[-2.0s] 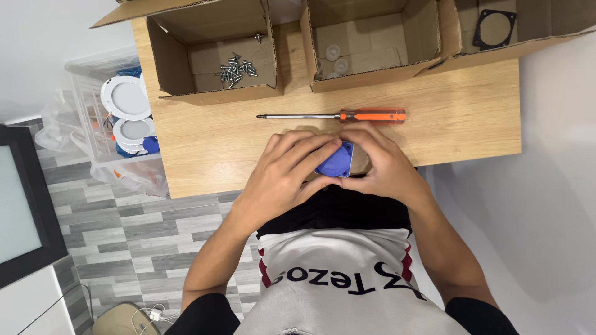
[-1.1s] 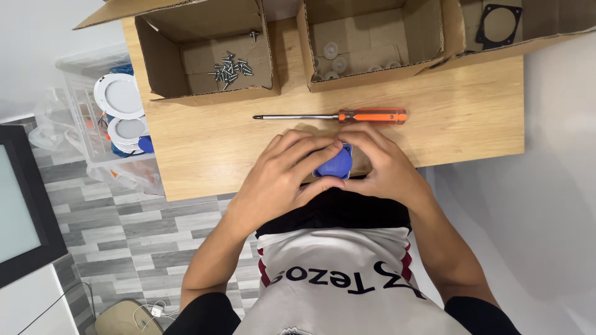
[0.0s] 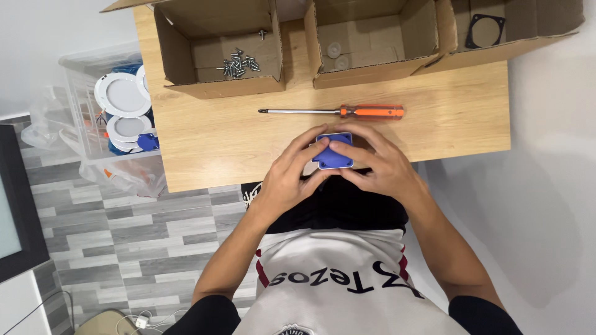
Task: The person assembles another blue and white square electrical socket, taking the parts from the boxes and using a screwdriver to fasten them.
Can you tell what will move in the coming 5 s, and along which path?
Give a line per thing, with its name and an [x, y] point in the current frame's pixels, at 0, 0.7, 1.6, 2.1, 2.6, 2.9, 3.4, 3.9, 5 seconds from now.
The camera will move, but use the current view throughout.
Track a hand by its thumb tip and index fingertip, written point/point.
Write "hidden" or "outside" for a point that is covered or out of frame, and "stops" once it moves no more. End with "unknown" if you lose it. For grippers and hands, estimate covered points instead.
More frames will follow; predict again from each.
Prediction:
blue and white square socket: [333, 151] [330, 157] [329, 163] [327, 164] [318, 167] [318, 166] [315, 164] [312, 167] [324, 174]
small white plastic cap: [334, 50] [334, 50] [345, 50] [353, 50] [382, 138] [358, 159] [344, 164] [340, 165] hidden
left hand: [341, 175]/[332, 141] [340, 176]/[331, 144] [338, 191]/[329, 155] [323, 182]/[338, 150] [328, 189]/[313, 156] [338, 183]/[327, 145] [336, 181]/[320, 146] [333, 182]/[315, 149] [333, 187]/[333, 184]
right hand: [334, 168]/[330, 147] [352, 173]/[335, 149] [345, 58]/[342, 59] [348, 66]/[340, 42] [372, 152]/[379, 143] [362, 169]/[359, 154] [349, 173]/[349, 160] [344, 168]/[341, 166] [353, 155]/[347, 166]

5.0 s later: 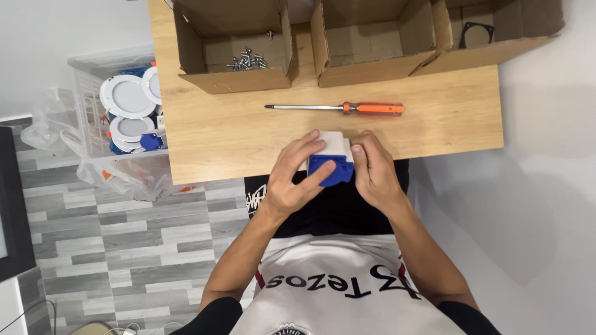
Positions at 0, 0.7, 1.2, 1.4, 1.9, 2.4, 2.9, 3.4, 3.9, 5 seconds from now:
blue and white square socket: [331, 160] [326, 160] [324, 160] [317, 152] [321, 150] [322, 147] [324, 149] [322, 150] [320, 155] [320, 155]
orange-handled screwdriver: [341, 108] [341, 108] [341, 108] [342, 107] [352, 106] [308, 23] [295, 28] [335, 23] [419, 80] [401, 120]
small silver screw: [270, 34] [270, 34] [270, 34] [270, 34] [270, 34] [270, 34] [273, 34] [270, 27] [285, 72] [288, 104]
left hand: [339, 173]/[340, 169] [343, 183]/[333, 158] [340, 175]/[331, 162] [336, 162]/[320, 138] [342, 167]/[323, 138] [342, 165]/[324, 137] [344, 167]/[326, 136] [342, 178]/[320, 135] [285, 106]/[270, 78] [282, 119]/[286, 112]
right hand: [358, 147]/[351, 158] [354, 171]/[357, 157] [359, 152]/[352, 172] [367, 135]/[379, 112] [389, 119]/[399, 103] [337, 35]/[344, 13] [309, 37]/[311, 21] [373, 21]/[402, 0] [544, 84]/[564, 54] [492, 140]/[498, 137]

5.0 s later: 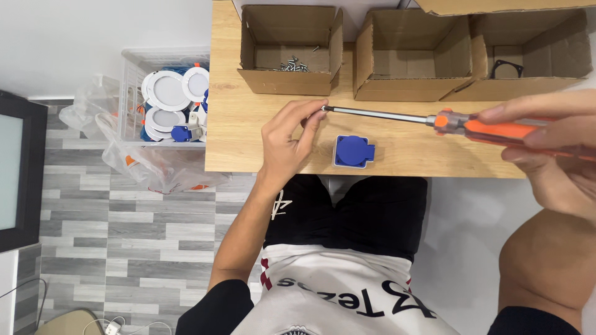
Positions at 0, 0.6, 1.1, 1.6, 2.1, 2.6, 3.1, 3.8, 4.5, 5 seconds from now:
orange-handled screwdriver: [440, 122] [458, 118] [421, 114] [413, 111] [412, 111] [420, 116] [428, 122] [415, 132] [414, 147] [425, 157]
small silver screw: [322, 109] [365, 135] [369, 140] [368, 141] [368, 141] [369, 140] [371, 142] hidden hidden hidden
left hand: [322, 116]/[327, 109] [370, 160]/[368, 130] [373, 185]/[372, 140] [372, 182]/[370, 143] stops
right hand: [523, 148]/[528, 147] [537, 110]/[578, 45] [438, 104]/[450, 55] [401, 106]/[438, 46] [392, 103]/[417, 52] [395, 103]/[425, 57] [430, 114]/[408, 37] [371, 97]/[428, 63] [402, 106]/[432, 81] [440, 123]/[402, 69]

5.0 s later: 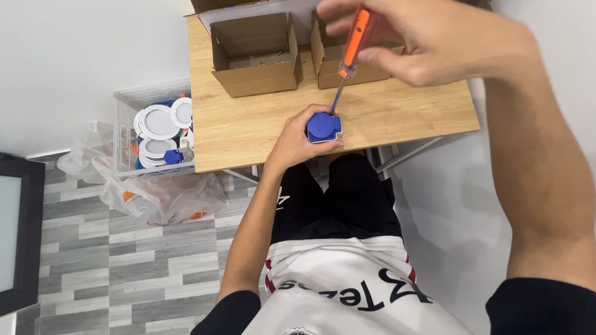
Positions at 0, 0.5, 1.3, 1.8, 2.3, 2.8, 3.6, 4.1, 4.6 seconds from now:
orange-handled screwdriver: [346, 71] [345, 74] [343, 73] [346, 65] [357, 45] [350, 36] [340, 60] [355, 89] [330, 14]
right hand: [364, 58]/[326, 24] [331, 54]/[347, 25] [340, 59]/[367, 35] [382, 49]/[343, 53] [320, 69]/[403, 34] [355, 35]/[347, 32] [368, 61]/[349, 40] [376, 94]/[369, 69] [378, 5]/outside

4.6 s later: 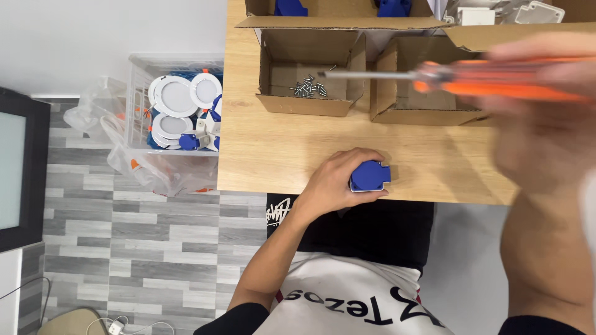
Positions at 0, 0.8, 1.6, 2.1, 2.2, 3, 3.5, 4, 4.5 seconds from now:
orange-handled screwdriver: [426, 76] [389, 72] [452, 178] [439, 184] [437, 188] [425, 211] [451, 228] [501, 208] [473, 189]
small silver screw: [333, 67] [329, 64] [336, 160] [332, 168] [332, 170] [322, 199] [366, 230] [389, 190] [388, 180]
left hand: [386, 200]/[382, 165] [391, 209]/[383, 162] [348, 174]/[338, 148] [335, 175]/[334, 168] [334, 178]/[333, 172] [323, 201]/[323, 197] [362, 234]/[358, 215] [376, 195]/[381, 173] [395, 208]/[380, 170]
right hand: [502, 94]/[507, 61] [416, 87]/[428, 86] [510, 200]/[547, 194] [494, 205]/[528, 199] [490, 210]/[526, 205] [476, 231]/[502, 227] [531, 248]/[532, 212] [587, 216]/[542, 189] [578, 214]/[538, 174]

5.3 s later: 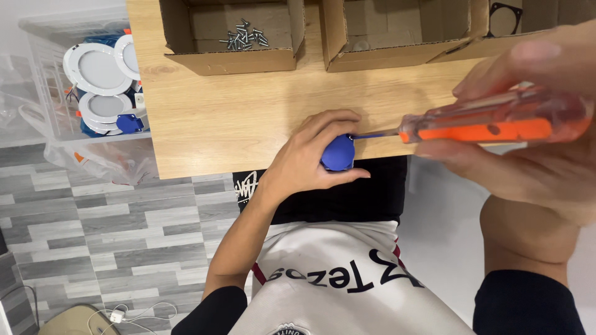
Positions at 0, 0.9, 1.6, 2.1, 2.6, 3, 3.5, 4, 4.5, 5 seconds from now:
orange-handled screwdriver: [412, 129] [414, 135] [415, 147] [409, 142] [408, 147] [410, 137] [401, 143] [406, 130] [402, 135] [402, 147]
right hand: [423, 142]/[494, 75] [420, 146]/[465, 126] [476, 143]/[437, 146] [415, 174]/[430, 152] [470, 128]/[424, 142] [389, 167]/[500, 128] [421, 186]/[419, 143] [438, 140]/[450, 99] [361, 145]/[439, 94] [412, 187]/[424, 117]

